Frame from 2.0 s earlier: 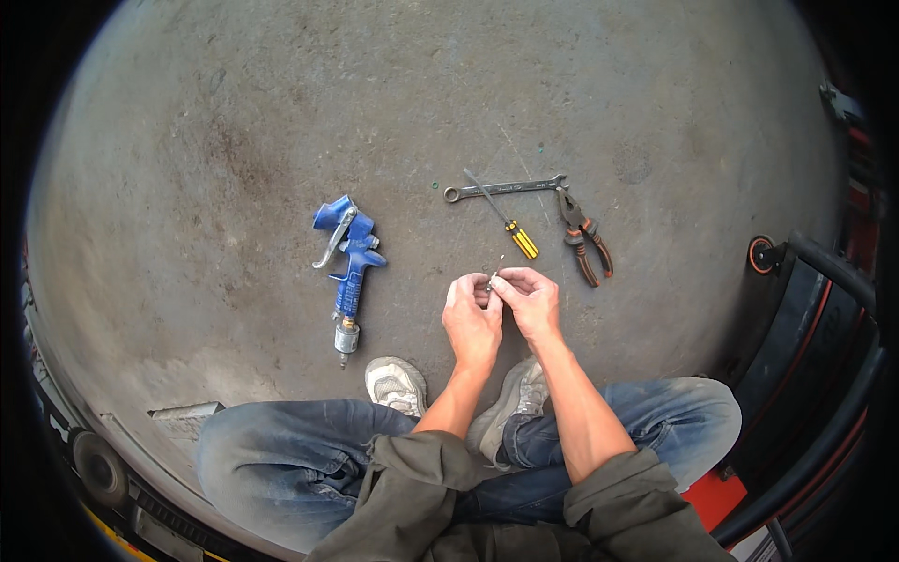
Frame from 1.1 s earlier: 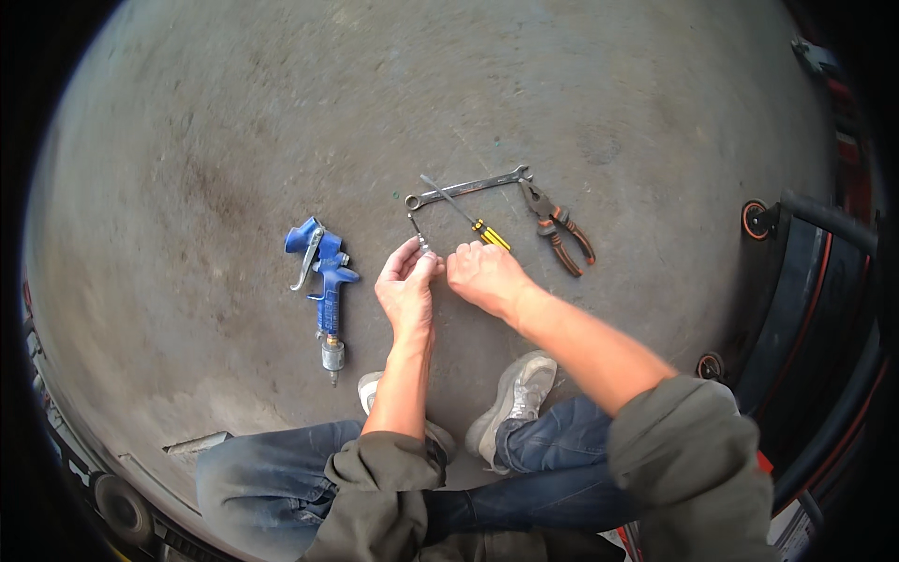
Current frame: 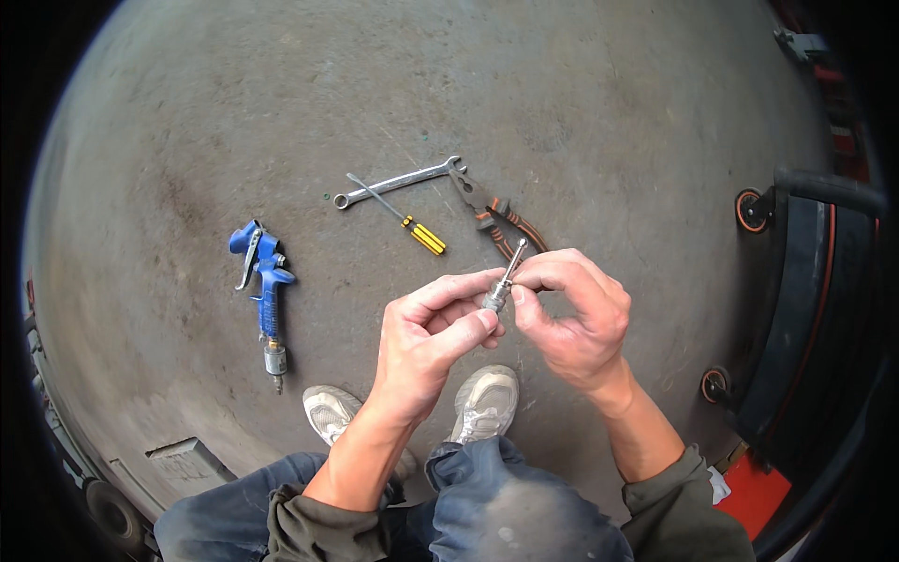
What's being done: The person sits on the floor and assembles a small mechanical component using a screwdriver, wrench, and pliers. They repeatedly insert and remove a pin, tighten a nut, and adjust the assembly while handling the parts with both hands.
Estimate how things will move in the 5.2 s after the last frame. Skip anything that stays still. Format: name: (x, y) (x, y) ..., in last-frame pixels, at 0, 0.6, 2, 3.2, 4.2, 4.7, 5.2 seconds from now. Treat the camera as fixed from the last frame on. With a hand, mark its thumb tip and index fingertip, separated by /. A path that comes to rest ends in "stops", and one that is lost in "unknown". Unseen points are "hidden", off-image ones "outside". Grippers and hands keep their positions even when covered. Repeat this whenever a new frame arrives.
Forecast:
small silver metal valve with stem: (501, 288) (494, 294) (482, 304) (480, 295) (478, 298) (484, 300) (464, 288)
left hand: (485, 316)/(493, 277) (496, 332)/(482, 280) (486, 342)/(476, 295) (472, 330)/(459, 281) (479, 340)/(457, 294) (478, 335)/(459, 299) (462, 319)/(444, 289)
right hand: (519, 287)/(527, 282) (521, 282)/(518, 273) (506, 291)/(507, 281) (500, 289)/(503, 283) (503, 297)/(503, 283) (504, 303)/(510, 284) (474, 293)/(477, 280)

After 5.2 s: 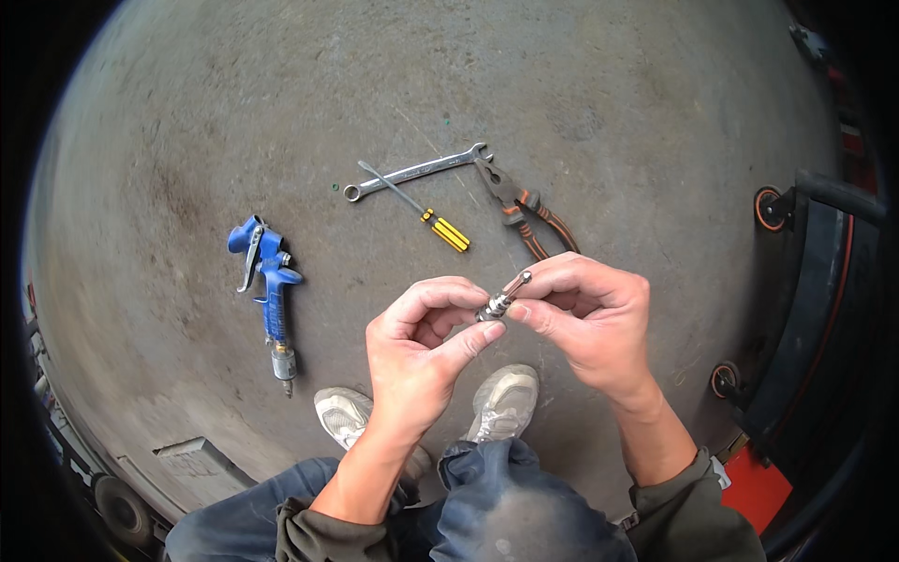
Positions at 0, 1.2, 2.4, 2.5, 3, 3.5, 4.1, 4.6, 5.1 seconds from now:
small silver metal valve with stem: (501, 301) (484, 292) (508, 223) (506, 213) (503, 205) stops
left hand: (497, 334)/(478, 300) (475, 319)/(460, 291) (505, 231)/(500, 217) (500, 223)/(497, 210) (497, 213)/(495, 206) (495, 212)/(495, 204) stops
right hand: (513, 308)/(517, 293) (483, 306)/(491, 278) (513, 207)/(507, 212) (515, 194)/(507, 208) (507, 184)/(507, 201) (510, 187)/(512, 199) (510, 186)/(517, 198) stops

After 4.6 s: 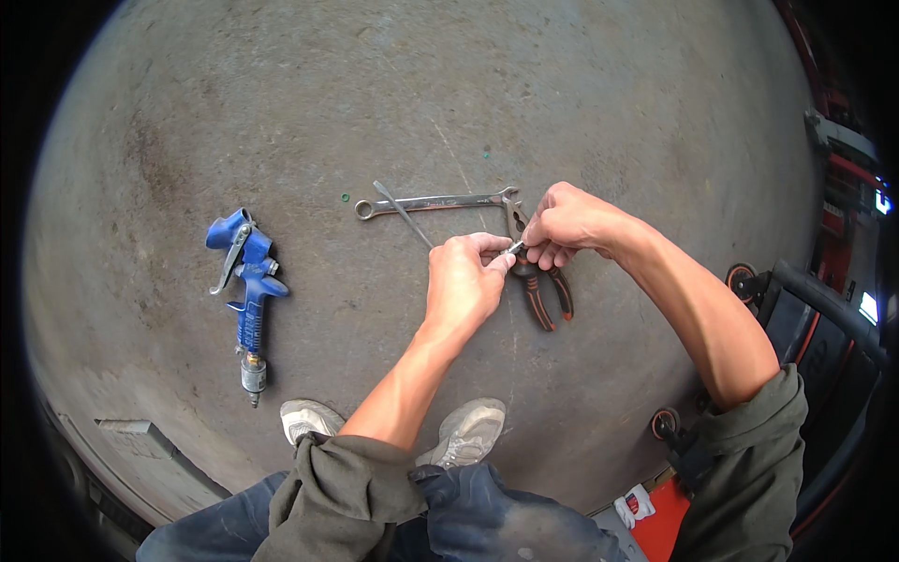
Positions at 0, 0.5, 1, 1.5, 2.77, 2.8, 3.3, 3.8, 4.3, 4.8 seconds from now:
small silver metal valve with stem: (515, 247) (515, 248) (517, 247) (520, 246) (514, 257) (514, 257) (509, 256) (506, 258) (512, 251) (532, 279)
left hand: (509, 258)/(504, 242) (511, 257)/(503, 239) (509, 256)/(506, 239) (514, 257)/(507, 240) (508, 265)/(501, 251) (507, 266)/(501, 252) (503, 266)/(499, 254) (499, 268)/(496, 258) (507, 263)/(498, 246) (526, 295)/(529, 262)
right hand: (528, 237)/(529, 248) (528, 238)/(534, 250) (534, 239)/(538, 253) (533, 238)/(543, 249) (528, 247)/(534, 243) (528, 247)/(533, 243) (524, 246)/(532, 245) (522, 250)/(528, 248) (523, 243)/(529, 238) (551, 277)/(551, 262)

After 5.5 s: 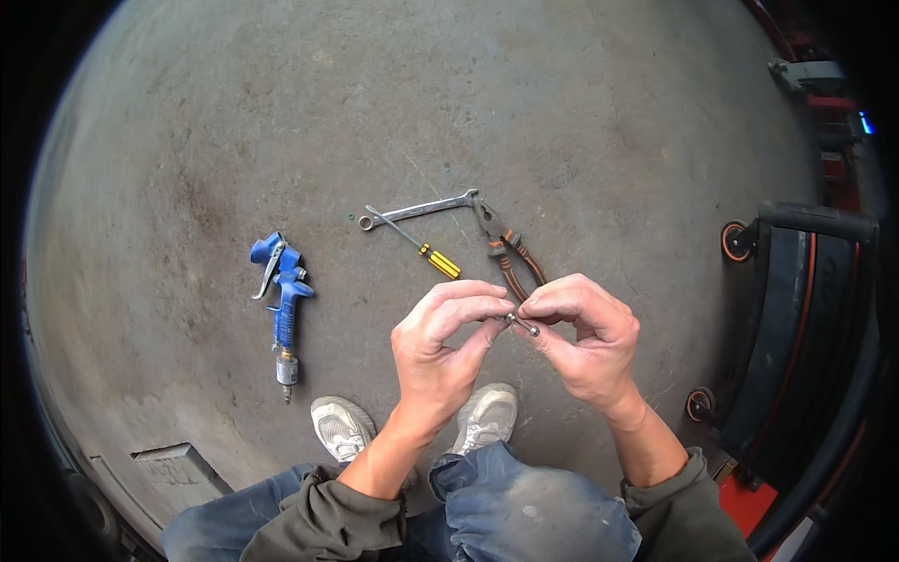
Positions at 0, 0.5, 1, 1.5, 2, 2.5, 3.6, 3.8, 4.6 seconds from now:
small silver metal valve with stem: (514, 320) (480, 310) (451, 297) (448, 300) (440, 300) (452, 309) (479, 320) stops
left hand: (497, 325)/(502, 305) (482, 321)/(477, 296) (455, 316)/(449, 284) (448, 319)/(446, 285) (433, 310)/(444, 283) (435, 318)/(454, 296) (477, 354)/(476, 308) stops
right hand: (521, 323)/(525, 309) (499, 320)/(504, 303) (477, 311)/(474, 298) (463, 316)/(461, 298) (469, 307)/(467, 294) (466, 292)/(458, 286) (487, 321)/(482, 315) (493, 319)/(486, 316) (494, 315)/(485, 317)

